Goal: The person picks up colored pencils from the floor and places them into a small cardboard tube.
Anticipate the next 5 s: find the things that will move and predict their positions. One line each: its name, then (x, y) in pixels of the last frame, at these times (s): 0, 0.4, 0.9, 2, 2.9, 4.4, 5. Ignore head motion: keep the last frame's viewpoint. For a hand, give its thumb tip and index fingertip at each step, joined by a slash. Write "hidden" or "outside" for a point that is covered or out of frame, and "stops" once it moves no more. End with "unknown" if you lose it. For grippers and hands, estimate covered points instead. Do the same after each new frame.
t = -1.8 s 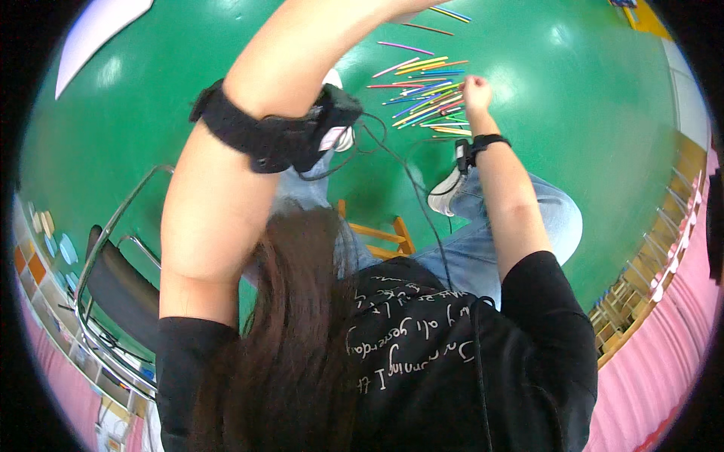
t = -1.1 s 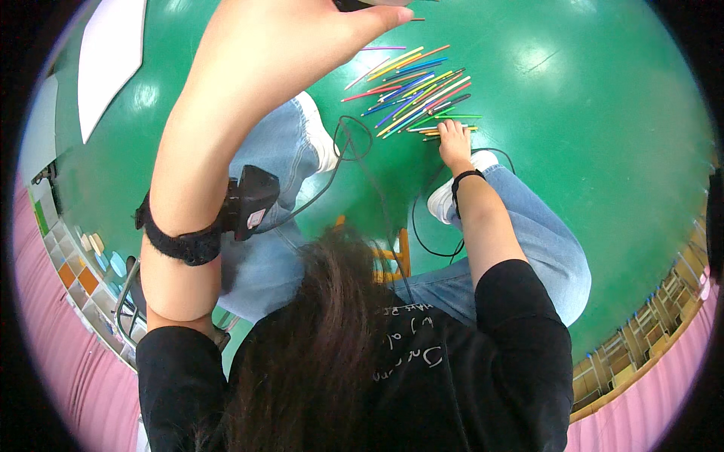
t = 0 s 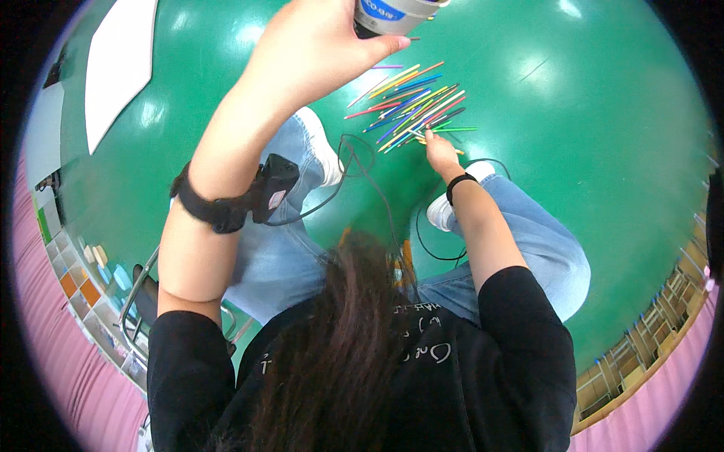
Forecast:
white and blue cardboard pencil tube: (390, 15) (435, 21) (489, 107) (482, 49) outside (437, 33) (481, 94)
bunch of yellow, gray and green pencils: (437, 141) (600, 74) (631, 217) hidden hidden hidden hidden
small bunch of green pencils: (455, 129) (455, 129) (455, 129) (455, 129) (450, 133) (627, 87) (577, 96)
left hand: (408, 34)/outside (426, 59)/outside (464, 140)/(485, 74) (467, 87)/(459, 16) (395, 31)/outside (425, 69)/(417, 5) (453, 123)/(468, 62)
right hand: (431, 141)/(431, 138) (594, 39)/(576, 29) (614, 108)/(598, 85) (566, 77)/(558, 69) (450, 137)/(451, 131) (658, 73)/(626, 88) (568, 63)/(554, 71)

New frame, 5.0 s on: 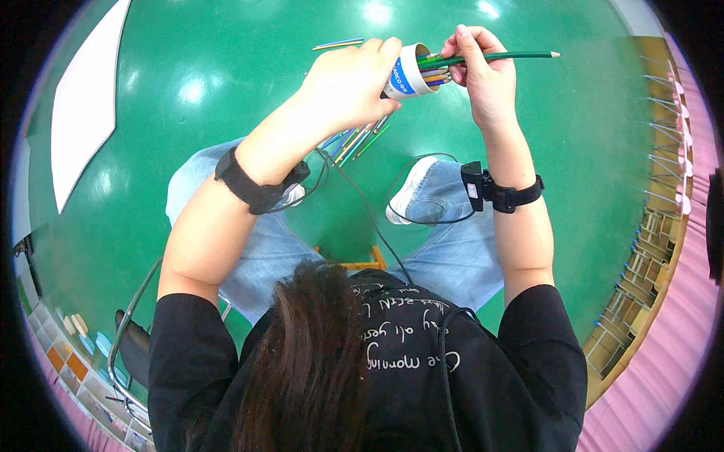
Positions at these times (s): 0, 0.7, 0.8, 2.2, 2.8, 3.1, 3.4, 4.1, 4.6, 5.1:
white and blue cardboard pencil tube: (406, 73) (396, 59) (389, 48) (329, 43) (333, 46) (333, 47) (332, 47) (349, 30) (394, 51) (406, 70)
small bunch of green pencils: (481, 58) (416, 45) (409, 33) hidden hidden hidden hidden hidden hidden hidden
bunch of green, blue and gray pencils: hidden hidden hidden (368, 144) (367, 144) (365, 148) (363, 151) (376, 88) (498, 38) (466, 51)
left hand: (390, 101)/(393, 53) (383, 86)/(384, 39) (380, 76)/(382, 28) (329, 71)/(323, 24) (327, 75)/(320, 33) (326, 75)/(317, 36) (326, 73)/(317, 35) (343, 53)/(326, 17) (378, 80)/(377, 34) (388, 96)/(392, 48)
right hand: (461, 30)/(453, 40) (466, 35)/(462, 38) (471, 35)/(464, 38) (368, 150)/(363, 147) (360, 159)/(352, 153) (356, 160)/(354, 158) (353, 161)/(355, 159) (363, 86)/(372, 82) (545, 22)/(538, 24) (461, 38)/(462, 31)

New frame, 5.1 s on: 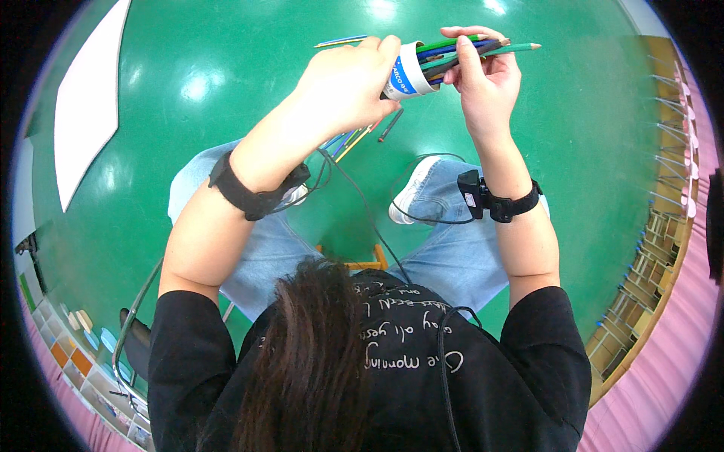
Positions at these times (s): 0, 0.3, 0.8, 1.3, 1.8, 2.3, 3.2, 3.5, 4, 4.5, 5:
white and blue cardboard pencil tube: (406, 72) (405, 67) (398, 56) (352, 19) (293, 47) (322, 39) (327, 42) (326, 39) (331, 39) (328, 41) (327, 42)
bunch of green, blue and gray pencils: (469, 53) (446, 52) (418, 43) hidden hidden hidden hidden hidden hidden hidden hidden
bunch of red, yellow and brown pencils: (372, 121) (372, 121) (372, 121) (372, 121) (372, 121) (372, 121) (386, 112) (386, 115) (381, 121) (363, 139) (361, 142)
left hand: (387, 100)/(392, 50) (390, 96)/(391, 47) (382, 85)/(378, 39) (341, 42)/(313, 5) (297, 73)/(287, 25) (332, 62)/(326, 12) (328, 62)/(319, 19) (337, 60)/(327, 14) (333, 61)/(323, 20) (327, 64)/(315, 24) (330, 64)/(315, 25)
right hand: (464, 39)/(466, 32) (430, 50)/(434, 31) (444, 37)/(451, 27) (405, 61)/(410, 64) (377, 119)/(378, 127) (385, 118)/(383, 126) (385, 119)/(382, 116) (384, 122)/(382, 120) (381, 130)/(377, 125) (361, 152)/(354, 146) (361, 151)/(357, 147)

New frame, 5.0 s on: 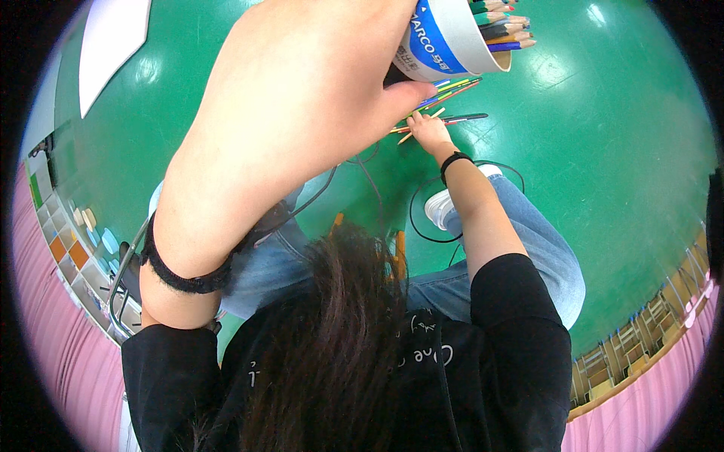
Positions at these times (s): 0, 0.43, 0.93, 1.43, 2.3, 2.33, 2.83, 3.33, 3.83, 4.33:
white and blue cardboard pencil tube: (443, 38) (441, 40) (464, 36) (449, 36) (442, 27) (436, 24) (494, 32) (546, 144) (557, 152) (562, 141)
bunch of red, yellow and brown pencils: (423, 125) (426, 129) (441, 123) (460, 105) (450, 109) (447, 108) (541, 50) (683, 266) (673, 273) (664, 256)
black pen: (465, 118) (467, 115) (470, 118) (466, 114) (464, 125) (464, 125) (463, 132) stops
left hand: (434, 81)/outside (420, 79)/(421, 1) (439, 74)/outside (424, 79)/outside (425, 75)/outside (429, 75)/outside (462, 73)/outside (505, 171)/(531, 107) (514, 177)/(544, 113) (523, 169)/(546, 101)
right hand: (419, 129)/(416, 122) (418, 130)/(417, 125) (422, 119)/(422, 116) (453, 102)/(450, 97) (441, 112)/(445, 101) (439, 112)/(444, 101) (541, 35)/(539, 34) (702, 192)/(701, 173) (667, 160)/(658, 139) (680, 166)/(648, 106)

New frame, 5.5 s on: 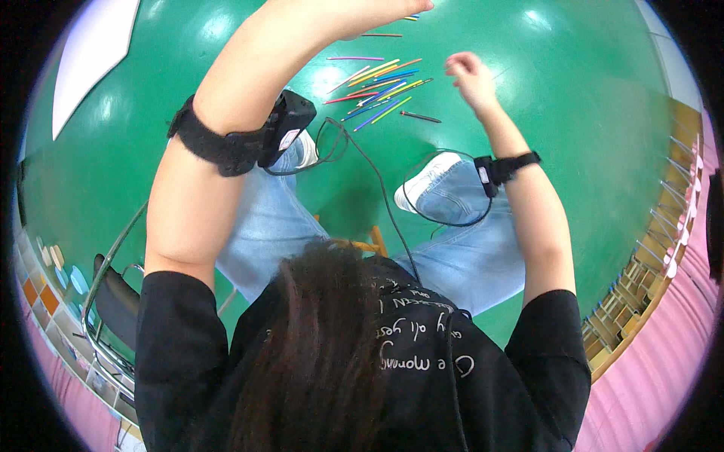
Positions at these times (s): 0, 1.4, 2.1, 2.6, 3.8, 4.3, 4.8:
white and blue cardboard pencil tube: hidden outside outside outside outside outside (443, 10)
bunch of lime, blue and dark pencils: (385, 106) (394, 131) (392, 128) (392, 115) (413, 105) (402, 98) (552, 21)
left hand: (422, 1)/outside (352, 21)/outside (352, 20)/outside (353, 27)/outside (365, 19)/outside (388, 17)/outside (428, 40)/outside
right hand: (450, 64)/(449, 62) (386, 123)/(382, 117) (379, 136)/(380, 130) (367, 121)/(363, 117) (409, 109)/(404, 100) (398, 104)/(398, 96) (560, 8)/(536, 2)

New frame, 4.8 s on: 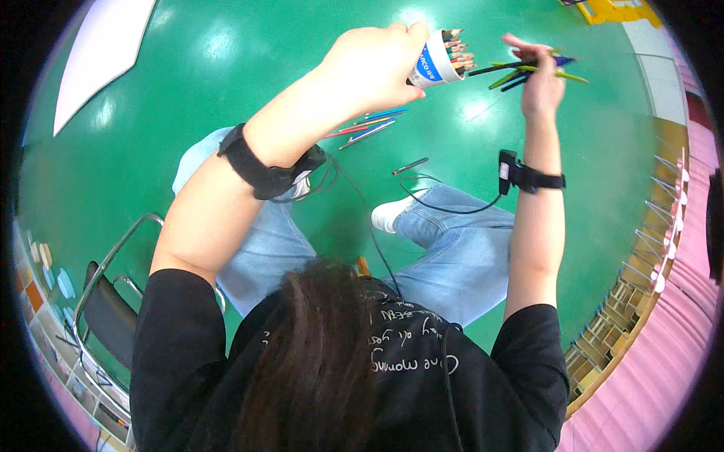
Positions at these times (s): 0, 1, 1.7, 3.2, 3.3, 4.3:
white and blue cardboard pencil tube: (433, 61) (474, 111) (459, 81) (389, 68) (388, 67) (383, 66)
bunch of lime, blue and dark pencils: (528, 70) (535, 99) (485, 73) (416, 60) (414, 59) (409, 57)
bunch of white and blue pencils: (368, 133) (368, 133) (368, 133) hidden hidden (386, 148)
left hand: (418, 89)/(413, 44) (454, 136)/(455, 91) (441, 106)/(439, 61) (371, 97)/(377, 46) (375, 96)/(381, 46) (369, 94)/(376, 45)
right hand: (541, 49)/(519, 45) (532, 73)/(521, 63) (536, 67)/(508, 46) (370, 143)/(367, 137) (371, 144)/(368, 137) (355, 141)/(356, 138)

